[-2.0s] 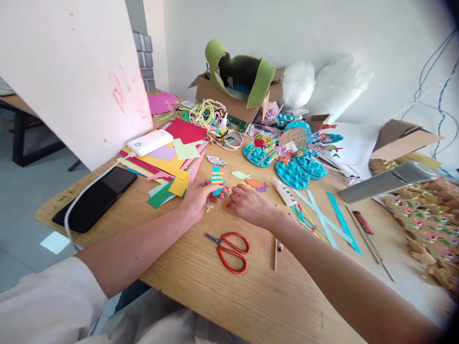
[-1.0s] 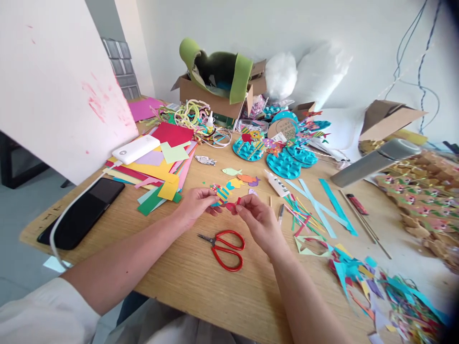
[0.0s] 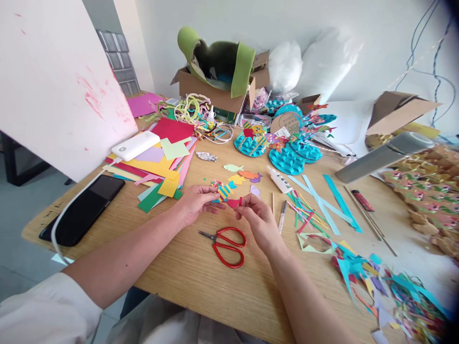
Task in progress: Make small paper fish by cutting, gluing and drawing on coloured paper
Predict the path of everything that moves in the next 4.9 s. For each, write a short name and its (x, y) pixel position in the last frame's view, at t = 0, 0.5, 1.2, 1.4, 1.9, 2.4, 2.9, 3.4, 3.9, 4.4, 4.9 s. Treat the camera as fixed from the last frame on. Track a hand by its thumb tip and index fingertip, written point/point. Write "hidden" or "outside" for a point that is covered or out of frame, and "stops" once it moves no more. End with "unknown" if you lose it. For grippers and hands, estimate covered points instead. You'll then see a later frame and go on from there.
right hand: (237, 207)/(239, 210) (233, 207)/(234, 210) (234, 202)/(231, 204) (231, 202)/(230, 203) (229, 202)/(231, 204) stops

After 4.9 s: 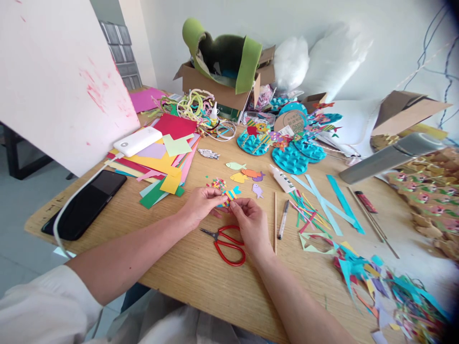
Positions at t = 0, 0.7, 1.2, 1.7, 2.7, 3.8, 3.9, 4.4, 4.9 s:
blue striped paper fish: (229, 197) (227, 196) (229, 198) (228, 199) (218, 186) (226, 192) (227, 195) (231, 201) (227, 202)
thin red paper strip: (227, 200) (227, 198) (229, 199) (229, 200) (232, 194) (232, 197) (233, 198) (237, 202) (233, 203)
left hand: (233, 198)/(230, 200) (231, 197)/(229, 199) (232, 199)/(230, 202) (232, 198)/(230, 201) (221, 184)/(216, 183) (230, 192)/(228, 194) (232, 195)/(230, 196) (237, 204)/(235, 204) (234, 206)/(233, 205)
right hand: (230, 200)/(232, 203) (230, 200)/(233, 203) (230, 200)/(230, 207) (232, 199)/(231, 207) (260, 199)/(264, 192) (236, 197)/(235, 198) (231, 200)/(232, 202) (234, 202)/(238, 209) (237, 200)/(236, 200)

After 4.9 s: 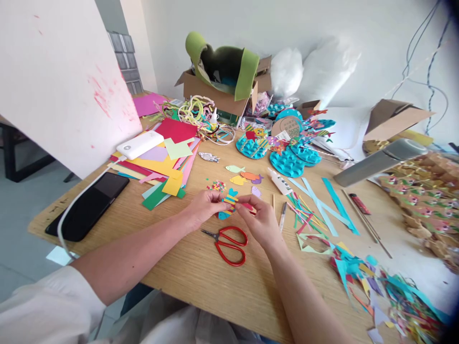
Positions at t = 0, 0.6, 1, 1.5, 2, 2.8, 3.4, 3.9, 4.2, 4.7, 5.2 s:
blue striped paper fish: (227, 204) (216, 183) (214, 184) (219, 189) (220, 190) (220, 191) (220, 192) (221, 193) (221, 193) (220, 192) (210, 183)
red-handled scissors: (227, 244) (224, 243) (234, 220) (237, 214) (236, 214) (235, 215) (235, 214) (236, 214) (235, 214) (237, 213) (225, 239)
thin red paper strip: (234, 204) (229, 178) (229, 179) (235, 186) (233, 186) (236, 188) (235, 188) (235, 189) (235, 188) (232, 197) (228, 207)
left hand: (235, 207)/(233, 206) (222, 183)/(219, 185) (221, 184)/(219, 184) (226, 190)/(224, 188) (227, 190)/(226, 188) (227, 192)/(226, 189) (227, 193)/(226, 192) (227, 194)/(224, 194) (227, 194)/(225, 193) (227, 193)/(226, 191) (215, 182)/(213, 182)
right hand: (237, 202)/(236, 202) (230, 241)/(230, 239) (228, 226)/(233, 226) (230, 214)/(237, 221) (231, 215)/(239, 225) (232, 215)/(238, 224) (232, 215)/(238, 224) (232, 215)/(239, 225) (232, 214)/(239, 224) (235, 214)/(238, 222) (226, 242)/(229, 244)

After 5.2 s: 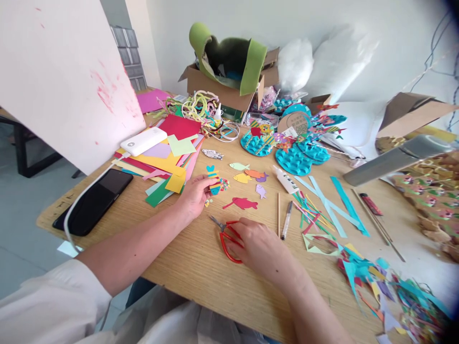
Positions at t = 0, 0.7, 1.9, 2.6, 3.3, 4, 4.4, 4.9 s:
blue striped paper fish: (213, 181) (214, 180) (213, 180) (214, 180) (224, 189) (227, 194) (228, 199) (230, 203)
thin red paper strip: (231, 204) (227, 205) (222, 201) (228, 197) (236, 192) (237, 197) (248, 194) (236, 199)
left hand: (218, 180)/(216, 179) (221, 180)/(219, 179) (220, 180)/(217, 179) (220, 180)/(218, 180) (232, 191)/(232, 190) (237, 198)/(234, 195) (241, 203)/(234, 201) (241, 207)/(236, 203)
right hand: (229, 240)/(232, 242) (232, 204)/(235, 208) (225, 198)/(220, 199) (223, 199)/(216, 198) (239, 193)/(240, 191) (238, 200)/(242, 208) (252, 195)/(250, 198) (241, 201)/(243, 193)

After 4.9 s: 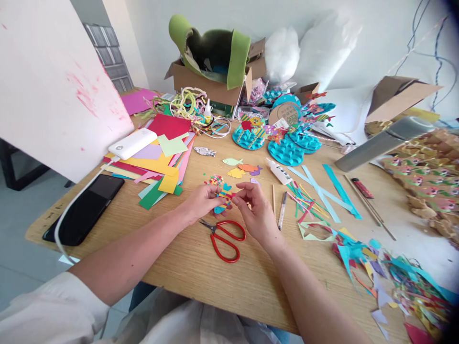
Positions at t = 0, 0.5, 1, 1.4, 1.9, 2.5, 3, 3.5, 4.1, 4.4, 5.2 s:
left hand: (235, 202)/(231, 199) (234, 201)/(232, 198) (235, 199)/(234, 198) (232, 197)/(233, 198) (226, 194)/(229, 196) (231, 196)/(231, 197) (229, 196)/(230, 198) (230, 196)/(231, 198) (229, 195)/(231, 198) (229, 193)/(230, 196) (231, 199)/(230, 203)
right hand: (234, 197)/(236, 188) (234, 196)/(237, 189) (232, 196)/(238, 191) (231, 197)/(237, 192) (230, 196)/(231, 202) (229, 198)/(229, 207) (229, 198)/(229, 205) (229, 198)/(229, 205) (229, 197)/(228, 204) (231, 194)/(230, 203) (228, 199)/(233, 203)

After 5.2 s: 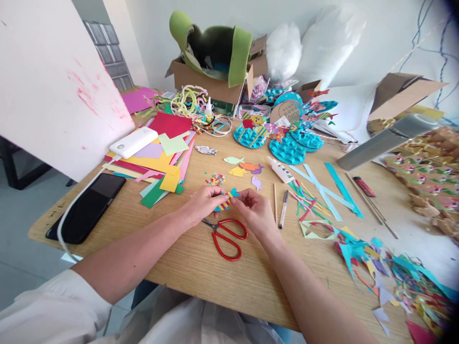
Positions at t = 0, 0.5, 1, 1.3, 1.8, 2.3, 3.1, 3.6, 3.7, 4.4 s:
blue striped paper fish: (226, 200) (228, 196) (232, 194) (226, 202) (215, 183) (213, 178) (218, 185) (219, 185) (219, 185) (229, 190)
red-handled scissors: (225, 235) (225, 235) (225, 235) (225, 235) (219, 236) (228, 232) (235, 209) (235, 210) (235, 210) (256, 202)
thin red paper strip: (232, 198) (236, 200) (236, 195) (231, 197) (225, 178) (221, 170) (225, 178) (226, 178) (226, 177) (242, 192)
left hand: (233, 197)/(231, 202) (232, 197)/(229, 198) (232, 197)/(228, 200) (233, 200)/(230, 198) (219, 180)/(215, 179) (218, 176)/(210, 173) (224, 185)/(218, 177) (225, 185)/(218, 180) (224, 183)/(218, 180) (224, 193)/(236, 195)
right hand: (230, 197)/(234, 202) (233, 194)/(238, 201) (233, 194)/(236, 201) (231, 196)/(232, 199) (224, 240)/(221, 241) (240, 230)/(236, 235) (229, 207)/(239, 216) (229, 208)/(239, 217) (227, 208)/(238, 218) (239, 200)/(240, 199)

